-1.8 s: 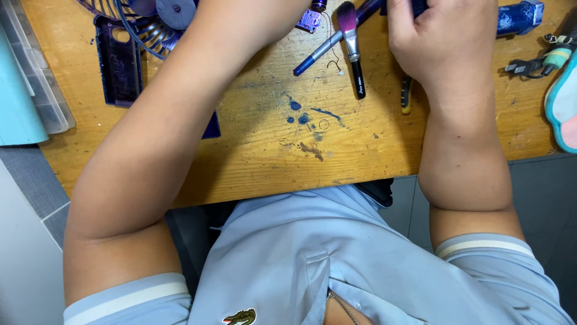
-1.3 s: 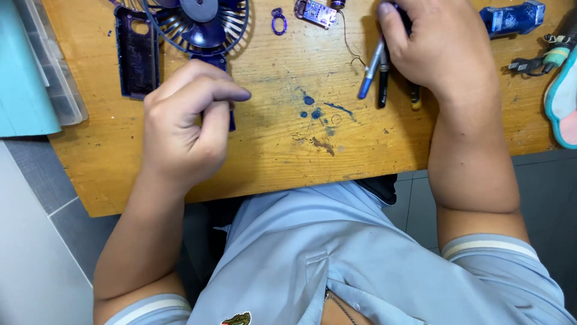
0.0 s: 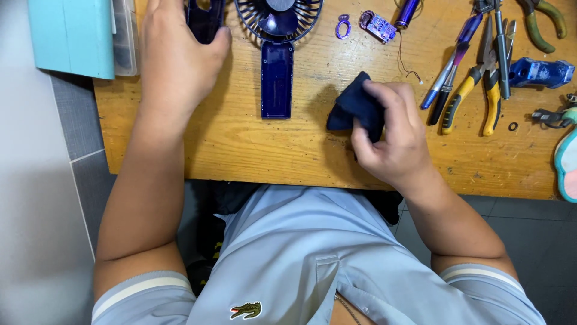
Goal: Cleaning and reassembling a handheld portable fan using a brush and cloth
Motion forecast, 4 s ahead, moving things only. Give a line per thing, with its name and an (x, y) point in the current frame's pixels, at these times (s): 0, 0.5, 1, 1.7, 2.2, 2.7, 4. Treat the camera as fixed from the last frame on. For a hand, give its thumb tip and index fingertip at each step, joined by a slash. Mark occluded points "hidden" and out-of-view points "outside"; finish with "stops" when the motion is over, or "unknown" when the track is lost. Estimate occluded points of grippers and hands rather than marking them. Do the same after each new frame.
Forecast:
purple fan front grille with handle shell: (206, 14) (282, 43) (391, 76) (409, 43) (392, 57) (400, 57) (388, 46)
dark blue cloth: (356, 108) (406, 93) (442, 52) (414, 64) (408, 66) (408, 106) (529, 95)
left hand: (224, 28)/outside (292, 88)/(282, 70) (366, 121)/(365, 130) (368, 107)/(377, 102) (362, 119)/(371, 79) (353, 127)/(366, 64) (352, 113)/(346, 51)
right hand: (358, 121)/(366, 87) (427, 102)/(434, 72) (434, 65)/(440, 50) (409, 71)/(413, 62) (422, 72)/(427, 49) (417, 90)/(430, 85) outside

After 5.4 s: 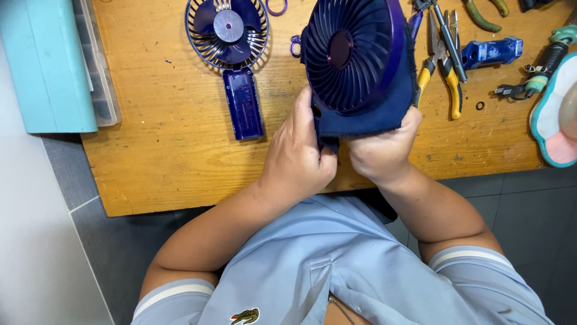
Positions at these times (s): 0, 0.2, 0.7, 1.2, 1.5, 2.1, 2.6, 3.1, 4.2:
purple fan front grille with handle shell: (343, 68) (353, 76) (348, 84) (352, 112) (346, 141) (329, 101) (297, 104) (286, 102) (289, 133)
dark blue cloth: (383, 104) (383, 123) (427, 99) (457, 98) (418, 102) (434, 107) (342, 126) (360, 113) (357, 162)
left hand: (317, 150)/(309, 81) (311, 159)/(310, 87) (316, 153)/(306, 98) (292, 151)/(303, 101) (281, 121)/(308, 103) (248, 75)/(209, 3) (309, 84)/(289, 45) (278, 80)/(256, 43) (243, 44)/(250, 20)
right hand: (340, 116)/(351, 101) (359, 123)/(371, 99) (393, 106)/(397, 80) (423, 124)/(424, 54) (425, 108)/(396, 81) (394, 120)/(368, 70) (344, 125)/(326, 120) (366, 127)/(337, 129) (348, 180)/(352, 214)

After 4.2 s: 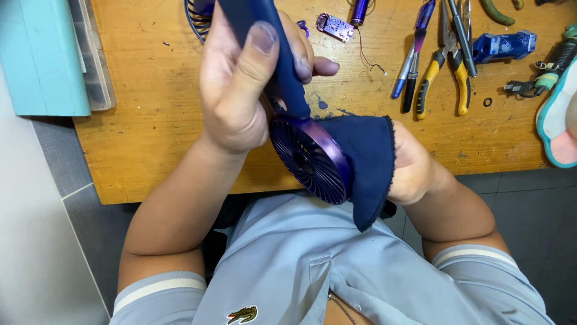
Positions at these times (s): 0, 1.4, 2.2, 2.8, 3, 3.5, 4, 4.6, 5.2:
purple fan front grille with handle shell: (296, 126) (303, 92) (359, 106) (334, 107) (351, 102) (349, 112) (345, 110) (320, 103) (300, 91)
dark blue cloth: (365, 158) (410, 114) (390, 80) (383, 84) (391, 82) (398, 93) (398, 101) (392, 90) (338, 90)
left hand: (250, 28)/(257, 2) (264, 86)/(345, 49) (352, 174)/(338, 36) (343, 156)/(329, 29) (344, 169)/(344, 52) (342, 164)/(348, 58) (337, 144)/(358, 83) (294, 111)/(338, 99) (281, 80)/(327, 67)
right hand: (356, 176)/(357, 211) (439, 105)/(406, 63) (372, 101)/(377, 118) (373, 105)/(386, 119) (372, 110)/(385, 118) (369, 115)/(374, 118) (370, 104)/(375, 114) (367, 111)/(380, 131) (314, 159)/(323, 135)

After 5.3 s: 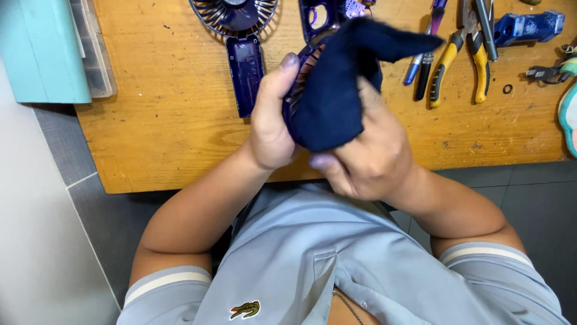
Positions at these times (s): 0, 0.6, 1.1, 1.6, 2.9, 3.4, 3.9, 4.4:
purple fan front grille with handle shell: (307, 68) (289, 39) (308, 63) (284, 62) outside outside outside (295, 28)
dark blue cloth: (343, 81) (322, 67) (342, 58) (327, 66) (330, 35) (360, 1) (345, 33) (339, 73)
left hand: (288, 56)/(340, 41) (272, 65)/(334, 60) (272, 61)/(329, 51) (259, 60)/(320, 38) (262, 42)/(316, 23) (279, 29)/(356, 4) (286, 49)/(336, 28) (263, 33)/outside
right hand: (317, 161)/(322, 129) (300, 181)/(299, 109) (299, 169)/(313, 98) (305, 172)/(311, 112) (289, 181)/(294, 90) (292, 172)/(316, 62) (297, 184)/(300, 93) (310, 161)/(323, 112)

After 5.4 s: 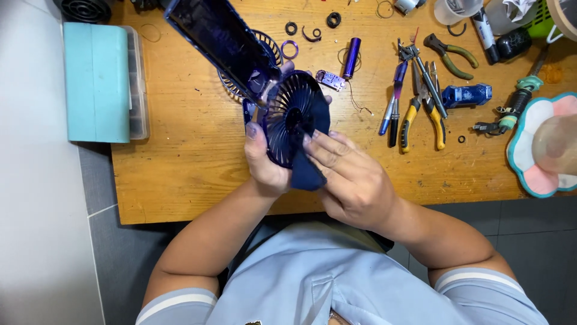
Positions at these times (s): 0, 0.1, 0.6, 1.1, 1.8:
purple fan front grille with handle shell: (278, 99) (290, 100) (321, 122) (348, 112) (317, 103)
dark blue cloth: (311, 140) (329, 153) (365, 103) (380, 117) (380, 118)
left hand: (254, 122)/(281, 69) (257, 121)/(285, 71) (284, 112)/(317, 68) (296, 100)/(321, 76) (268, 47)/(277, 48)
right hand: (315, 180)/(313, 163) (349, 163)/(345, 164) (372, 121)/(365, 147) (366, 121)/(360, 123) (386, 121)/(368, 98)

